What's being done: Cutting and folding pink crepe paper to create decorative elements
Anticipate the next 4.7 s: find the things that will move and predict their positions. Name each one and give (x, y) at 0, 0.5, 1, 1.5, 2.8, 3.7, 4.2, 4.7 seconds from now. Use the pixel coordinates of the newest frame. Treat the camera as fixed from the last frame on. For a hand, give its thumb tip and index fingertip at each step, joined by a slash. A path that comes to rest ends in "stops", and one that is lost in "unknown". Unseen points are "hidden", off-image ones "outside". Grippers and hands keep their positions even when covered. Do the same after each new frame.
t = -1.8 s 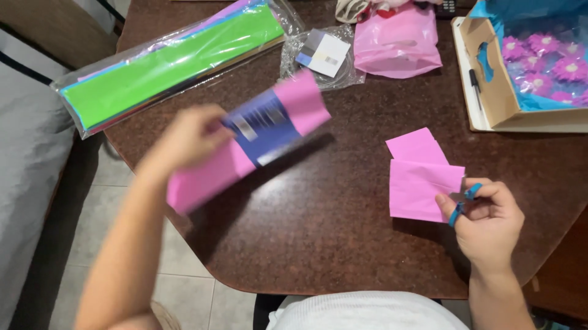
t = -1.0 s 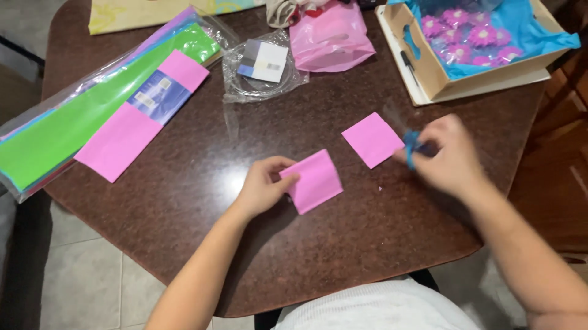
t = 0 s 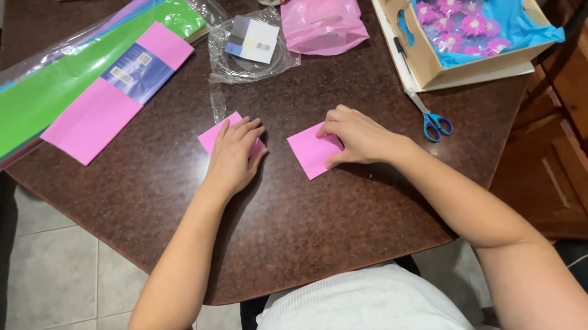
pink crepe paper strip: (315, 150) (318, 153) (316, 156) (333, 141) (342, 87) (337, 117) (443, 49) (407, 87)
left hand: (263, 151)/(262, 132) (305, 181)/(301, 147) (304, 188)/(298, 143) (339, 145)/(327, 119) (327, 72)/(328, 61) (325, 69)/(308, 111) (332, 121)/(326, 110) (292, 85)/(301, 77)
right hand: (328, 170)/(324, 139) (379, 166)/(367, 159) (325, 169)/(331, 153) (341, 90)/(350, 80) (373, 113)/outside (335, 88)/(336, 45) outside unknown

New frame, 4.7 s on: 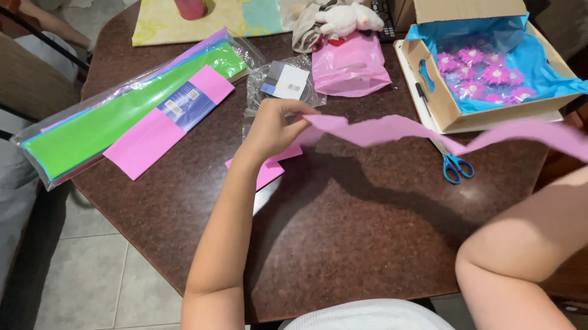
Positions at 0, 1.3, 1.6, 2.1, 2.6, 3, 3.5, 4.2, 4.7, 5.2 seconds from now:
pink crepe paper strip: (413, 130) (368, 172) (316, 210) (326, 181) (371, 188) (357, 253) (348, 201) (343, 252) (350, 209) (349, 230)
left hand: (312, 122)/(320, 116) (285, 98)/(285, 83) (263, 79)/(277, 75) (315, 99)/(321, 93) (253, 88)/(259, 74) (270, 80)/(270, 74) (283, 93)/(293, 84) (281, 85)/(279, 78) (282, 88)/(285, 80) (229, 75)/(226, 63)

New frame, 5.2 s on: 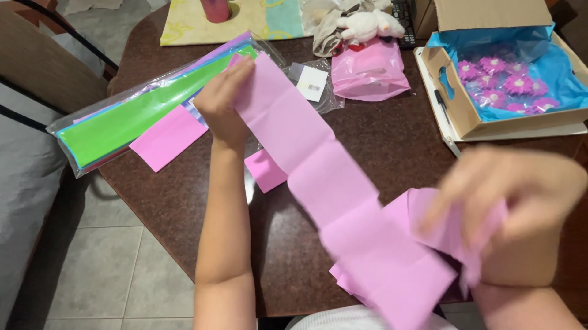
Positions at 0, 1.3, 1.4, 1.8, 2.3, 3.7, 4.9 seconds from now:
pink crepe paper strip: (363, 229) (356, 197) (356, 206) (356, 206) (365, 196) (375, 196) (444, 161)
left hand: (250, 74)/(249, 63) (199, 75)/(198, 65) (203, 69)/(201, 60) (346, 115)/(340, 117) (349, 174)/(361, 78) (367, 118)/(360, 110) (445, 203)/(434, 177)
right hand: (492, 224)/(471, 250) (447, 253)/(440, 257) (452, 242)/(442, 250) (366, 161)/(360, 158) (367, 139)/(366, 132) (379, 113)/(392, 107) outside

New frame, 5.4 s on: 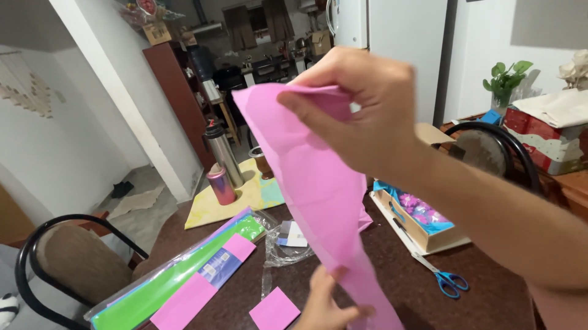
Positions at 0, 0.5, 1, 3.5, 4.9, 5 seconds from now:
pink crepe paper strip: (317, 192) (361, 221) (320, 304) outside outside outside
left hand: (368, 309)/(357, 267) (255, 303)/(262, 295) (248, 329)/(261, 315) outside outside outside
right hand: (286, 97)/(297, 93) (509, 105)/(508, 112) (464, 234)/(473, 234) (414, 255)/(406, 248) outside/(414, 312) outside/(414, 312)

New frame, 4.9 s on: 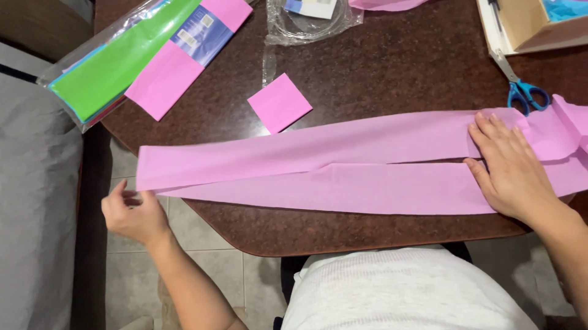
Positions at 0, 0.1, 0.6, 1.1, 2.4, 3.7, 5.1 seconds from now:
blue-handled scissors: (516, 84) (516, 84) (516, 84) (516, 84) (325, 159) (324, 167) (325, 174)
pink crepe paper strip: (349, 163) (349, 165) (373, 167) (369, 164) (357, 197) (364, 201) (368, 206)
left hand: (137, 194)/(125, 182) (140, 195)/(133, 183) (136, 192)/(138, 189) (121, 163)/(97, 170) (269, 189)/(238, 170) (285, 193)/(250, 169) (300, 194)/(259, 164)
right hand: (468, 161)/(471, 125) (467, 161)/(471, 125) (464, 165)/(472, 131) (493, 133)/(491, 128) (343, 169)/(355, 154) (348, 169)/(359, 161) (343, 183)/(352, 177)

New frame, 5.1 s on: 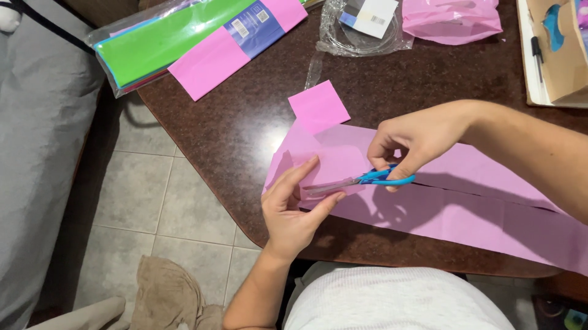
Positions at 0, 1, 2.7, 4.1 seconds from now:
blue-handled scissors: (366, 179) (387, 154) hidden (494, 104)
pink crepe paper strip: (413, 215) (412, 211) (364, 202) (430, 184)
pink crepe paper strip: hidden hidden (369, 58) (390, 66)
left hand: (342, 193)/(311, 156) (317, 178)/(289, 150) (275, 178)/(241, 150) (341, 216)/(348, 185)
right hand: (386, 190)/(395, 186) (407, 171)/(412, 169) (354, 7)/outside outside

